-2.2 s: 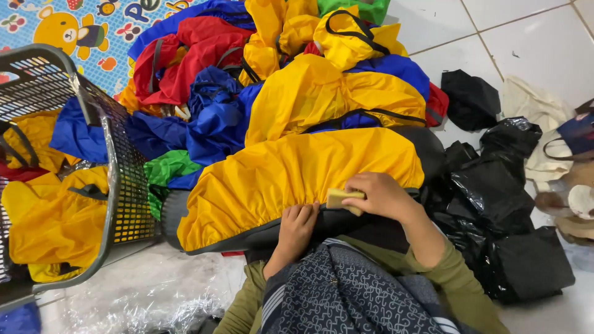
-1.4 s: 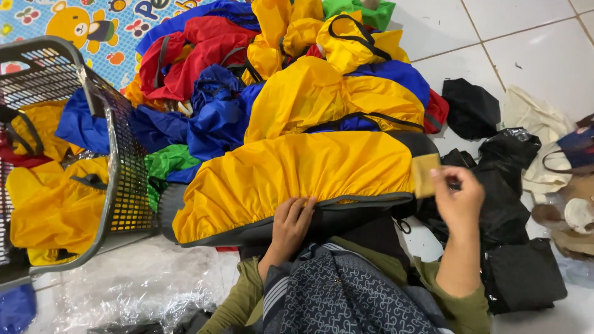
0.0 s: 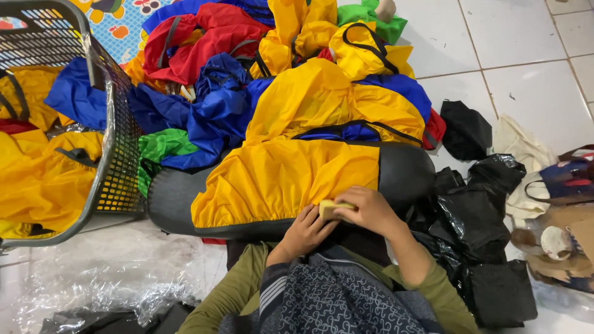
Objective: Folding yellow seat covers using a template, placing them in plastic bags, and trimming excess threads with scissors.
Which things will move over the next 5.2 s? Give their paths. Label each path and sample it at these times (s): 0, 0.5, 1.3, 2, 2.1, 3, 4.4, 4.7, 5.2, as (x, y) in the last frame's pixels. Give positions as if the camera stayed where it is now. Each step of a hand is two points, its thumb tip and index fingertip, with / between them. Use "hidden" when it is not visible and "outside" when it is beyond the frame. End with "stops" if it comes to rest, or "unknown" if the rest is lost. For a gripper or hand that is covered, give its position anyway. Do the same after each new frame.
yellow seat cover with dark trim: (288, 184) (288, 187) (291, 181) (301, 179) (310, 176) (316, 182) (302, 184) (306, 182) (286, 176)
small tan sponge: (334, 210) (326, 188) (341, 184) (337, 189) (337, 189) (258, 170) (343, 160) (375, 201) (304, 214)
left hand: (333, 225)/(339, 218) (333, 224)/(341, 214) (195, 224)/(167, 228) (250, 202)/(234, 197) (284, 207)/(283, 205) (328, 229)/(328, 211) (324, 233)/(322, 215) (322, 234)/(324, 216) (316, 232)/(318, 225)
right hand: (335, 207)/(336, 202) (331, 186)/(331, 176) (346, 178)/(347, 168) (325, 204)/(337, 174) (323, 203)/(337, 173) (258, 164)/(257, 162) (343, 163)/(351, 160) (376, 197)/(383, 190) (307, 216)/(312, 215)

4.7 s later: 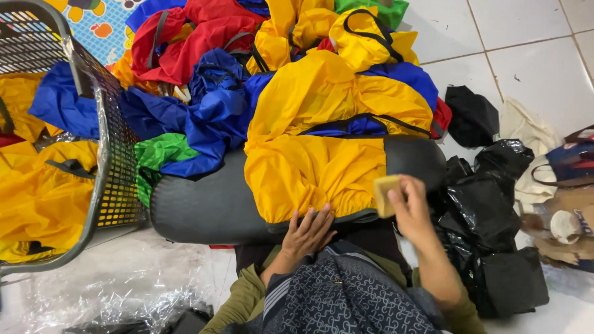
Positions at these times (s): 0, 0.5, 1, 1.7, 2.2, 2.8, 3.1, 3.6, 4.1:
yellow seat cover with dark trim: (316, 178) (297, 174) (292, 172) (295, 176) (294, 171) (307, 168) (309, 166) (310, 168) (314, 183)
small tan sponge: (387, 196) (319, 212) (318, 191) (291, 139) (333, 131) (367, 104) (297, 199) (311, 196) (386, 157)
left hand: (334, 230)/(336, 212) (328, 228)/(330, 221) (327, 220)/(329, 208) (327, 221)/(323, 210) (333, 220)/(316, 212) (328, 222)/(322, 207) (325, 220)/(327, 214) (336, 220)/(321, 208) (278, 214)/(266, 199)
right hand: (389, 192)/(394, 184) (322, 215)/(327, 214) (322, 191)/(326, 191) (289, 136)/(301, 133) (338, 123)/(344, 118) (377, 96)/(379, 100) (300, 198)/(303, 193) (313, 195)/(320, 189) (392, 150)/(398, 158)

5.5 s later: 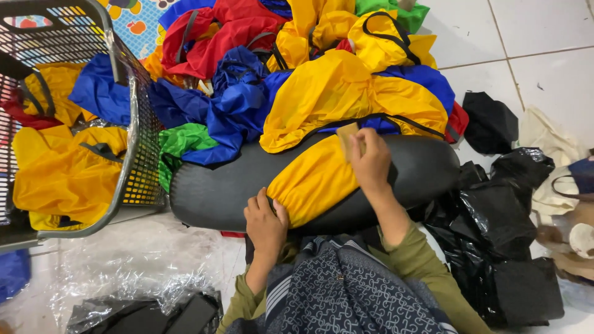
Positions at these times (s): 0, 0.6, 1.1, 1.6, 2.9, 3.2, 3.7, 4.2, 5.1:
yellow seat cover with dark trim: (314, 181) (314, 176) (351, 177) (353, 180) (346, 186) (337, 187) (329, 190) (339, 195) (330, 205)
small tan sponge: (349, 140) (412, 159) (314, 206) (315, 195) (430, 186) (329, 193) (343, 196) (413, 177) (328, 178)
left hand: (276, 202)/(264, 189) (273, 200)/(262, 177) (337, 236)/(341, 237) (345, 236)/(346, 236) (348, 181)/(346, 161) (329, 178)/(313, 161) (328, 191)/(309, 191) (341, 205)/(349, 204) (334, 216)/(341, 215)
right hand: (350, 137)/(357, 139) (418, 151)/(426, 158) (319, 208)/(322, 201) (317, 199)/(319, 195) (442, 182)/(446, 184) (333, 195)/(334, 189) (348, 192)/(348, 189) (425, 169)/(430, 169) (329, 172)/(329, 170)

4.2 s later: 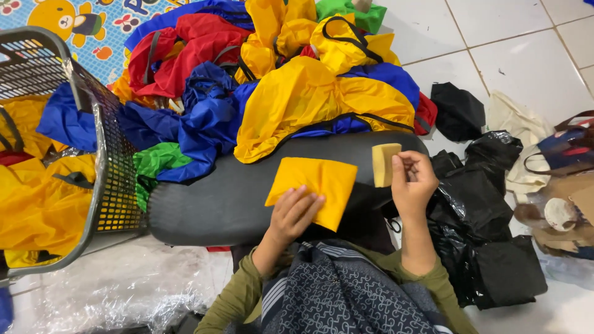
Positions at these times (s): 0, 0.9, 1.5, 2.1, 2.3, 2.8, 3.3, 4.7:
yellow seat cover with dark trim: (314, 190) (308, 201) (308, 202) (298, 207) (291, 211) (291, 197) (287, 205) (297, 192)
small tan sponge: (385, 164) (306, 176) (365, 170) (351, 173) stops
left hand: (317, 200)/(324, 198) (314, 212)/(321, 211) (312, 214)/(318, 209) (306, 214)/(305, 218) (311, 241)/(314, 222) (303, 209)/(296, 184) (296, 213)/(271, 188) (195, 280)/(151, 279)
right hand: (395, 155)/(399, 155) (305, 169)/(305, 167) (364, 163)/(369, 163) (312, 205)/(320, 175) (314, 212)/(310, 176) (296, 209)/(292, 183) (292, 215)/(290, 183) (304, 194)/(318, 159)

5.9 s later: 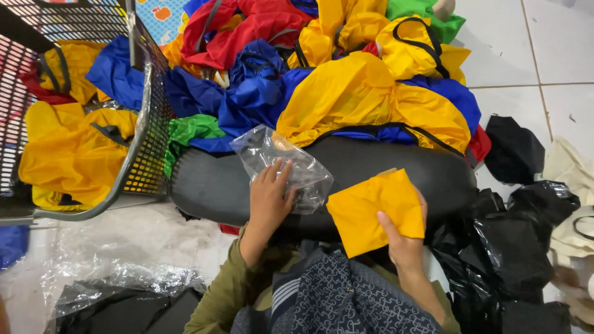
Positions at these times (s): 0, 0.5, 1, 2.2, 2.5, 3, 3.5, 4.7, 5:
yellow seat cover with dark trim: (376, 212) (397, 210) (433, 209) (415, 211) (427, 214) (431, 214) (429, 204) (351, 219) (358, 208)
clear plastic bag: (282, 169) (308, 155) (309, 202) (358, 168) (325, 199) (334, 192) (302, 185) (297, 181) (292, 182)
left hand: (294, 189)/(291, 162) (285, 167)/(290, 150) (272, 178)/(275, 159) (347, 155)/(339, 158) (330, 217)/(323, 220) (346, 224)/(341, 227) (342, 202)/(340, 193) (351, 205)/(354, 191) (349, 207)/(349, 183)
right hand: (379, 212)/(410, 186) (405, 209)/(444, 187) (443, 213)/(473, 195) (422, 212)/(450, 190) (430, 214)/(462, 194) (436, 215)/(465, 198) (435, 206)/(470, 190) (354, 205)/(348, 197) (367, 207)/(383, 197)

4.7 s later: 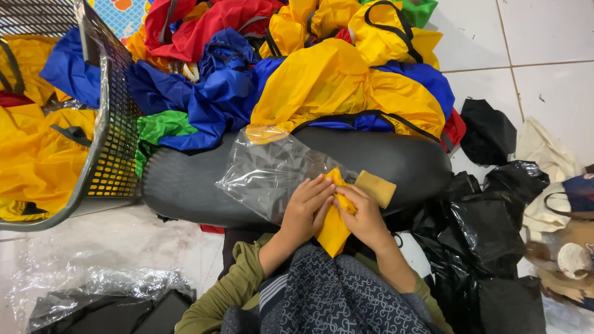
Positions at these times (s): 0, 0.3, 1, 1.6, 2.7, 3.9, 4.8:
yellow seat cover with dark trim: (334, 212) (340, 201) (312, 185) (270, 178) (255, 173) (288, 189) (288, 148)
clear plastic bag: (277, 176) (272, 178) (274, 180) (273, 180) (267, 181) (308, 199) (301, 144)
left hand: (333, 198)/(336, 184) (331, 200)/(331, 176) (344, 229)/(341, 183) (344, 232)/(345, 187) (307, 229)/(314, 221) (273, 211)/(282, 203) (236, 140)/(254, 125)
right hand: (336, 198)/(331, 189) (349, 199)/(364, 189) (324, 220)/(325, 205) (306, 219)/(297, 206) (293, 198)/(274, 193) (355, 215)/(349, 204) (383, 139)/(360, 130)

